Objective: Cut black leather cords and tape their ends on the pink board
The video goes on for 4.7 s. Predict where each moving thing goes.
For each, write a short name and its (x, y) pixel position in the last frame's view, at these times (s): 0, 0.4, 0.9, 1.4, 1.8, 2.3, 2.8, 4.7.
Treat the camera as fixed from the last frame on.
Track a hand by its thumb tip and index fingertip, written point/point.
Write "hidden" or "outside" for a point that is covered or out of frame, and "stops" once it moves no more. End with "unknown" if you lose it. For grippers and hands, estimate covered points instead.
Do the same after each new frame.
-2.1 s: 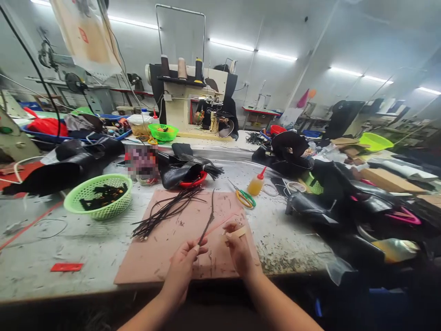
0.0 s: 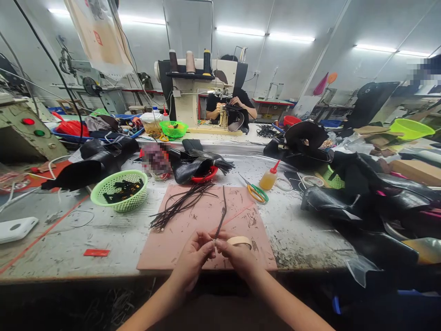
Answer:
roll of beige masking tape: (239, 243) (241, 244) (243, 245) (244, 250) (274, 237) (285, 223) (290, 227) (290, 227)
yellow and green handled scissors: (254, 190) (254, 190) (254, 190) (254, 190) (254, 190) (254, 190) (254, 190) (181, 253)
black leather cord: (223, 216) (237, 233) (237, 234) (215, 236) (219, 241) (185, 199) (199, 227) (176, 211)
left hand: (215, 241)/(210, 245) (218, 245)/(213, 246) (218, 245)/(219, 250) (223, 250)/(219, 259) (223, 260)/(219, 267) (187, 211)/(182, 214) (193, 234)/(188, 241) (150, 232)/(152, 237)
right hand: (216, 241)/(210, 238) (216, 241)/(216, 243) (218, 243)/(213, 245) (222, 245)/(222, 249) (254, 225)/(246, 223) (276, 198)/(278, 204) (197, 202)/(197, 204) (174, 259)/(173, 254)

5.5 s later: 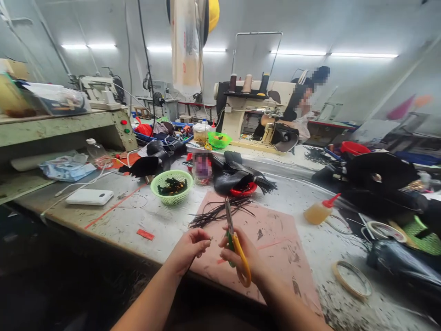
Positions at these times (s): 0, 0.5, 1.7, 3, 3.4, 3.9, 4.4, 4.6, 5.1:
roll of beige masking tape: (351, 279) (351, 279) hidden (329, 257) (295, 256) (310, 274) (306, 269) (303, 268) (303, 270)
yellow and green handled scissors: (234, 241) (299, 233) (304, 228) (308, 217) stops
black leather cord: hidden (253, 248) (259, 249) (273, 223) (277, 235) (277, 237) (277, 235) (278, 235) (275, 231)
left hand: (212, 243)/(208, 239) (231, 266)/(223, 267) (219, 263)/(219, 267) (261, 236)/(257, 237) (271, 260)/(266, 261) (266, 258)/(261, 257) (267, 253)/(261, 254) stops
right hand: (223, 252)/(224, 229) (291, 231)/(290, 217) (302, 235)/(301, 222) (328, 247)/(330, 255) (304, 245)/(293, 252) (273, 260)/(271, 256) (271, 255)/(274, 259) (269, 254)/(271, 258) (269, 252)/(270, 259)

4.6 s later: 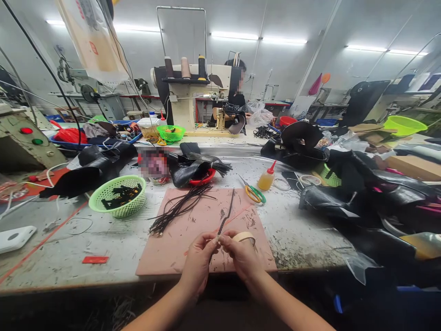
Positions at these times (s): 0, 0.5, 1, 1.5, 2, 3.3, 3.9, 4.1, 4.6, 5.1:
roll of beige masking tape: (243, 239) (243, 241) (243, 237) (246, 239) (244, 242) (283, 232) stops
yellow and green handled scissors: (252, 191) (252, 191) (252, 191) (252, 191) (252, 191) (252, 191) (251, 194) (229, 211) (181, 256) (176, 256)
black leather cord: (227, 217) (223, 214) (231, 225) (237, 225) (241, 236) (188, 212) (176, 213) (176, 213) (173, 216) (172, 217)
left hand: (219, 238)/(217, 241) (219, 237)/(216, 241) (219, 239)/(213, 243) (220, 244)/(218, 247) (224, 242)/(218, 248) (164, 235)/(160, 242) (156, 235)/(151, 241) (152, 234)/(149, 241) (148, 237)/(145, 244) (144, 239)/(140, 246)
right hand: (220, 238)/(224, 239) (220, 236)/(224, 240) (220, 240)/(217, 240) (221, 243)/(217, 244) (219, 242)/(217, 247) (220, 185)/(220, 186) (251, 202)/(255, 190) (225, 220)/(222, 201) (176, 264)/(176, 258) (170, 264)/(172, 263)

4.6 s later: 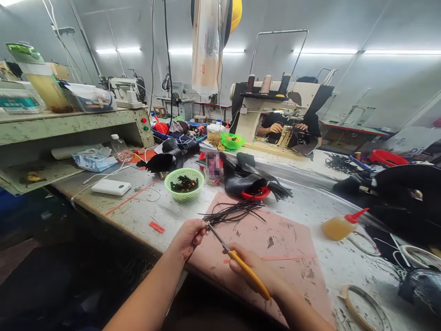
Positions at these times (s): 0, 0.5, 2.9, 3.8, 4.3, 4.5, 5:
yellow and green handled scissors: (236, 258) (229, 255) (338, 255) (330, 246) (327, 248) (326, 248) (331, 233)
black leather cord: hidden hidden (283, 274) (262, 252) (269, 258) (269, 258) (273, 244)
right hand: (228, 263)/(224, 256) (220, 259)/(217, 258) (329, 261)/(317, 236) (324, 250)/(319, 233) (321, 253)/(317, 240) (321, 253)/(319, 240) (327, 238)/(325, 224)

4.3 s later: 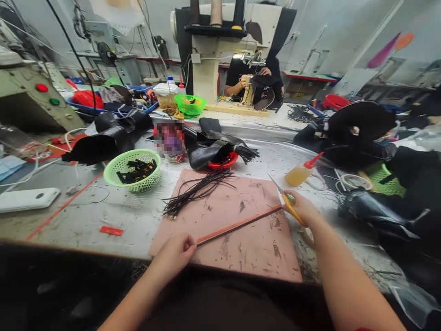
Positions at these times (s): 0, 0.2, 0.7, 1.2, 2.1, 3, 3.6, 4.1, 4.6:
roll of beige masking tape: (308, 237) (308, 237) (308, 237) (298, 236) (270, 232) (263, 244) (264, 246) (265, 252) (267, 248)
yellow and green handled scissors: (287, 200) (286, 201) (289, 187) (277, 183) (294, 193) stops
black leather cord: (239, 226) (239, 227) (241, 214) (232, 199) (242, 206) (246, 205) (233, 202) (235, 204) (233, 206)
left hand: (193, 246)/(193, 251) (193, 247)/(193, 252) (199, 237)/(198, 239) (207, 222)/(204, 225) (225, 232)/(217, 236) (236, 238)/(230, 242) (225, 234)/(222, 234) (224, 234)/(220, 236) (227, 239)/(227, 240)
right hand: (282, 205)/(279, 194) (282, 205)/(280, 194) (286, 192)/(284, 180) (273, 184)/(276, 179) (255, 229)/(256, 226) (239, 234)/(232, 226) (228, 232)/(226, 234) (227, 237)/(232, 233) (227, 240)/(229, 233)

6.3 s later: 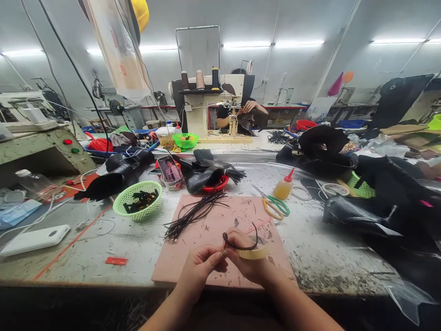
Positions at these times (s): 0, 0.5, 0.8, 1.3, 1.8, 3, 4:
roll of beige masking tape: (252, 252) (276, 227) (284, 230) (298, 237) stops
yellow and green handled scissors: (272, 204) (272, 204) (272, 204) (272, 204) (267, 202) (193, 259) (228, 262)
black leather cord: (243, 247) (235, 241) (221, 243) (198, 223) (190, 219) (187, 219) hidden
left hand: (225, 252)/(225, 260) (217, 244)/(212, 253) (210, 236)/(207, 242) (191, 233)/(189, 240) (169, 238)/(169, 245) (164, 237)/(163, 241) (216, 284)/(215, 281)
right hand: (226, 247)/(228, 254) (266, 219)/(260, 218) (286, 221)/(297, 230) (235, 193)/(221, 189) (272, 212)/(273, 199) (182, 265)/(184, 267) (217, 277)/(214, 254)

